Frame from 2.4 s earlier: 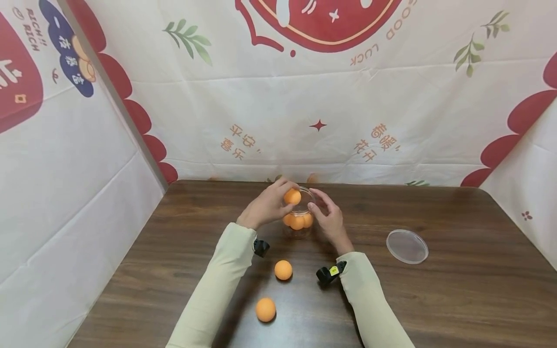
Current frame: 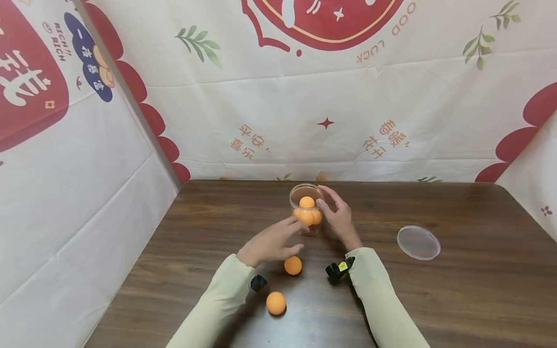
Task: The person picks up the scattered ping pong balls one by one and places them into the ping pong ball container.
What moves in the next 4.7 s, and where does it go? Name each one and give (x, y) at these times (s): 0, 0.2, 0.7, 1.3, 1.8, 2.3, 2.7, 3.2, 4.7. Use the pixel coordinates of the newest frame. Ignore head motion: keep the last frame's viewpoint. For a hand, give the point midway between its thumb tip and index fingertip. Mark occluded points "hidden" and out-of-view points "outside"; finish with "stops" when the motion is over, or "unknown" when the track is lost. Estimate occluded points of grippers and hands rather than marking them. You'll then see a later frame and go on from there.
orange ping pong ball: (293, 265) (293, 265) (293, 264) (293, 265) (294, 261) (294, 251) (298, 240) (296, 226) (302, 198)
left hand: (314, 239) (313, 252) (313, 267) (310, 269) (310, 265) (310, 254) (312, 241) (311, 227) (317, 198)

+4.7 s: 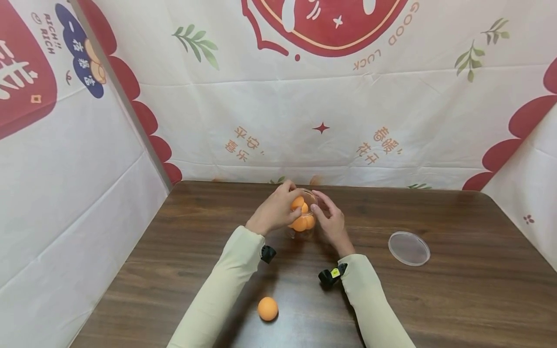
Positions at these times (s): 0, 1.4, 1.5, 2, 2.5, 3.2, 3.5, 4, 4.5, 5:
orange ping pong ball: (268, 308) (268, 308) (268, 308) (268, 308) (268, 308) (268, 308) (267, 307) (269, 305) (267, 279) (270, 244)
left hand: (312, 202) (310, 204) (309, 205) (300, 215) (290, 235) (289, 282) (288, 299) (284, 310) (284, 282) (286, 246)

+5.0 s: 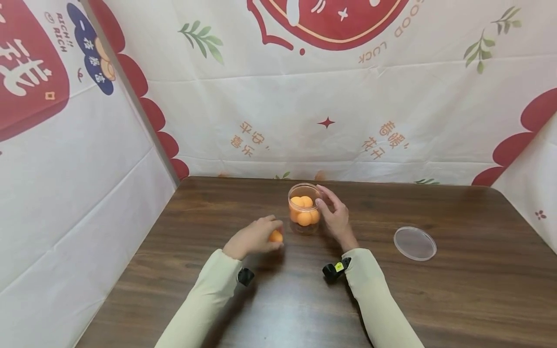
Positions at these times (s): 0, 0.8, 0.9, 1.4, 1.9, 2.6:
orange ping pong ball: (275, 238) (276, 206) (276, 203) (285, 186) (300, 192) (311, 204)
left hand: (291, 241) (290, 208) (290, 206) (300, 185) (314, 191) (313, 193)

